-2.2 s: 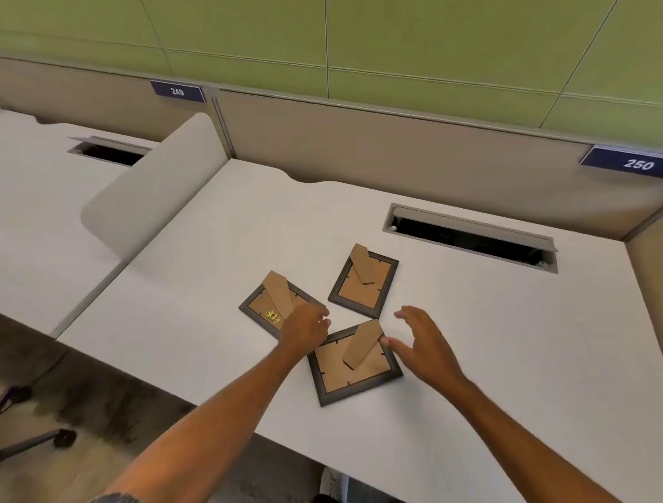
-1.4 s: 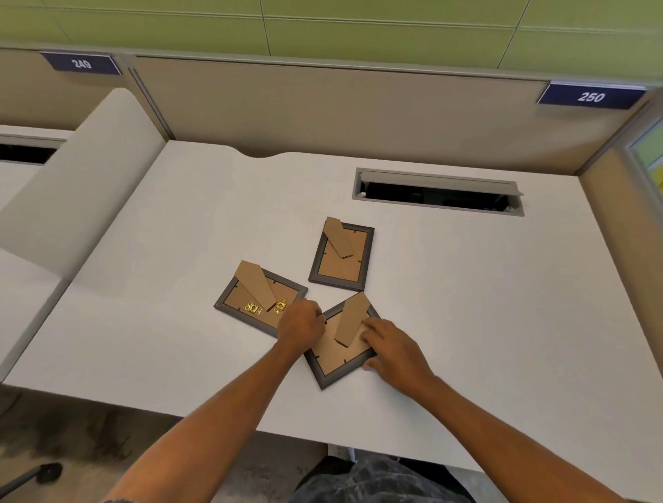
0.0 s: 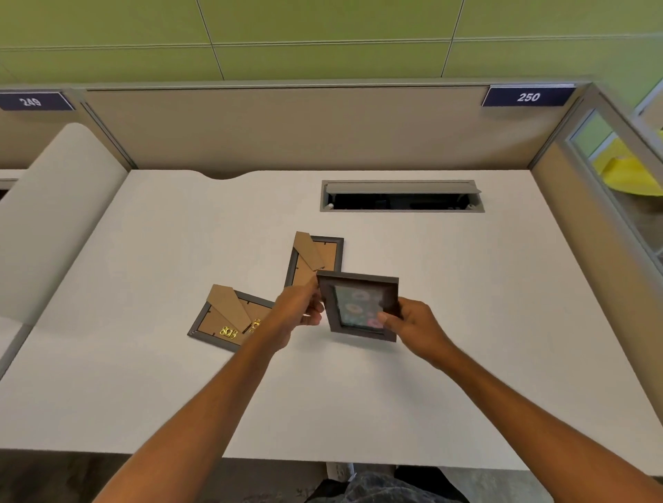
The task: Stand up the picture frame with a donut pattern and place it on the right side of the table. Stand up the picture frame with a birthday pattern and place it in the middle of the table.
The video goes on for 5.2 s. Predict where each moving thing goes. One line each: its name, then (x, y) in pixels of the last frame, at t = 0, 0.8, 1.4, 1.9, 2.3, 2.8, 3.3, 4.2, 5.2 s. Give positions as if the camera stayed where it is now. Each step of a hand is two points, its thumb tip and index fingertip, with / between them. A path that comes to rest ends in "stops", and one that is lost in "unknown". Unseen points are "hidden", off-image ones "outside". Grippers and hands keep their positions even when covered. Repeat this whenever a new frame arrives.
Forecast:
brown picture frame with donut pattern: (358, 306) (379, 303) (403, 294) (423, 282) (429, 262) (432, 250) stops
left hand: (319, 274)/(327, 305) (339, 261)/(355, 296) (364, 253)/(383, 280) (384, 237)/(409, 252) (389, 221)/(418, 233) (412, 209)/(429, 231) (393, 223)/(402, 245) (280, 292)/(280, 289) (286, 283)/(284, 279)
right hand: (379, 315)/(375, 306) (396, 302)/(389, 301) (419, 293)/(413, 290) (432, 297)/(428, 281) (433, 274)/(431, 268) (436, 256)/(432, 255) (442, 265)/(446, 252) (325, 286)/(331, 289) (344, 279)/(346, 264)

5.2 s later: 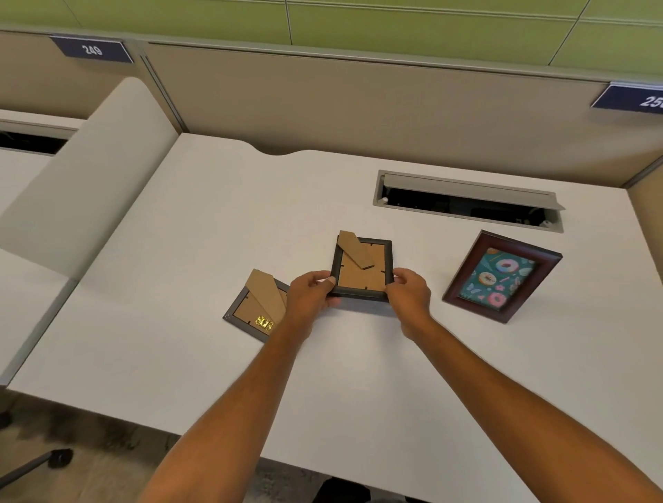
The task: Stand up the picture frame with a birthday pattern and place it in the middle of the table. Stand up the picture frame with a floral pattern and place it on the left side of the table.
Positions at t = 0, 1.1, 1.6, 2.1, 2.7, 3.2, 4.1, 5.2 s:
brown picture frame with birthday pattern: (363, 268) (374, 287) (379, 293) (384, 295) (394, 269) (395, 259) stops
black picture frame with floral pattern: (261, 309) (261, 309) (261, 309) (261, 309) (261, 309) (261, 309) (261, 309) (277, 311)
left hand: (331, 283)/(329, 278) (326, 249)/(338, 271) (342, 260)/(362, 285) (342, 242)/(370, 270) (369, 229)/(387, 243) (371, 216)/(388, 231) (307, 259)/(324, 277) (272, 347)/(271, 340)
right hand: (394, 289)/(398, 270) (406, 275)/(400, 271) (412, 275)/(405, 279) (417, 277)/(410, 276) (423, 268)/(418, 257) (424, 259)/(419, 247) (419, 295)/(435, 273) (311, 324)/(310, 306)

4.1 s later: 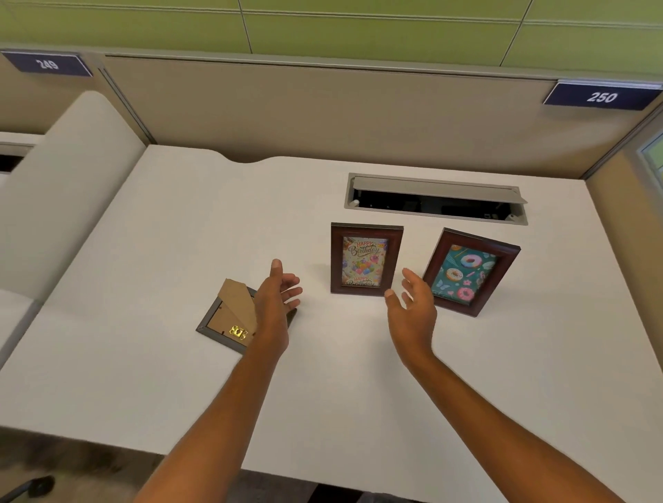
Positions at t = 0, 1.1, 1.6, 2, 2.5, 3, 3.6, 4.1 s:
black picture frame with floral pattern: (241, 318) (249, 323) (250, 320) (257, 316) (271, 322) (271, 327) (265, 316) (267, 301)
left hand: (274, 266)/(294, 283) (245, 357)/(244, 350) (238, 349)/(237, 343) (229, 346)/(219, 327) (240, 355)/(241, 330) (246, 365)/(255, 328) (226, 313)/(253, 313) (210, 270)/(257, 281)
right hand: (387, 295)/(401, 272) (283, 331)/(282, 313) (290, 335)/(282, 304) (281, 325)/(272, 300) (302, 325)/(273, 306) (303, 322)/(266, 322) (282, 305)/(265, 286) (279, 280)/(272, 264)

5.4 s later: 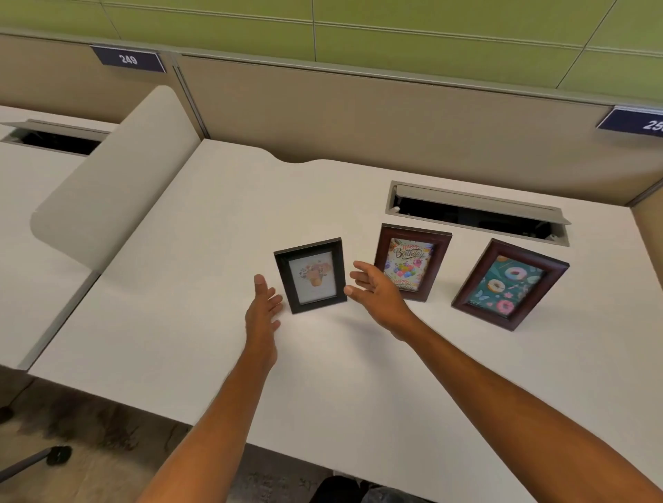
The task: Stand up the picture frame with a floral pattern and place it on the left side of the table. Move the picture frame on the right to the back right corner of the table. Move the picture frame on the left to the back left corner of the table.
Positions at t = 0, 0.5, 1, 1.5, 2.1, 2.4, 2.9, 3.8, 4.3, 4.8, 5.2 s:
brown picture frame with donut pattern: (508, 285) (508, 285) (508, 285) (501, 286) (566, 270) (604, 260) (629, 247) (618, 250) stops
left hand: (256, 281)/(276, 294) (371, 312)/(378, 320) (485, 287)/(470, 266) (481, 277)/(486, 266) (551, 263)/(560, 236) (592, 256)/(598, 235) (618, 241)/(630, 223) (616, 239)/(623, 224) (605, 250)/(588, 230) (562, 213)/(564, 204) (432, 176)/(438, 163)
right hand: (348, 290)/(356, 266) (438, 307)/(439, 295) (582, 292)/(563, 301) (563, 271)/(529, 278) (652, 253)/(605, 262) outside/(652, 248) outside outside outside (599, 205)/(583, 210) (471, 177)/(457, 182)

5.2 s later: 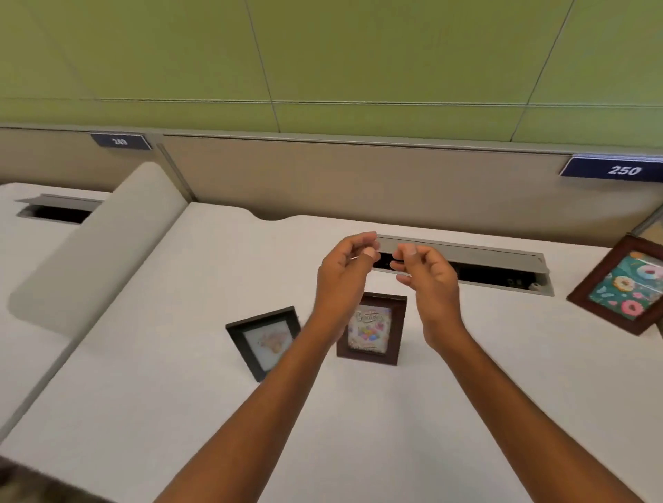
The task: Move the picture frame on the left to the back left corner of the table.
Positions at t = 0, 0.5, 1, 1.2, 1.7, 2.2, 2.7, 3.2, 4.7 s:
black picture frame with floral pattern: (267, 342) (267, 342) (276, 345) (276, 345) (254, 310) (217, 244) (203, 216) stops
left hand: (361, 251)/(368, 237) (227, 281)/(231, 269) (219, 319)/(244, 329) (221, 323)/(252, 326) (198, 288)/(231, 291) (165, 220)/(194, 224) (163, 195)/(185, 200) (165, 197)/(185, 199) (250, 244)/(270, 255)
right hand: (402, 249)/(392, 252) (273, 285)/(276, 286) (284, 301)/(283, 311) (283, 306)/(276, 316) (261, 269)/(252, 286) (221, 200)/(216, 221) (208, 179)/(203, 196) (209, 181)/(203, 197) (276, 189)/(269, 212)

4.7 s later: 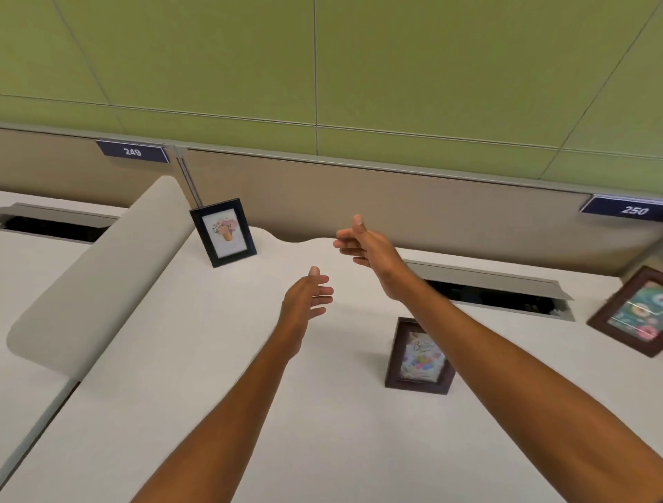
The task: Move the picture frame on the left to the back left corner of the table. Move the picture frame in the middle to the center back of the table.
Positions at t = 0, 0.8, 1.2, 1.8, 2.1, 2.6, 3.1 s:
brown picture frame with birthday pattern: (422, 357) (443, 359) (440, 358) (427, 315) (407, 275) (377, 242) (375, 244)
left hand: (316, 270)/(329, 281) (406, 322)/(417, 334) (405, 322)/(414, 332) (391, 281)/(410, 292) (374, 242)/(387, 254) (351, 216)/(358, 227) (350, 221)/(357, 232)
right hand: (356, 216)/(337, 237) (473, 315)/(452, 330) (476, 319)/(450, 331) (458, 278)/(429, 293) (433, 237)/(409, 254) (401, 211)/(382, 227) (397, 214)/(382, 230)

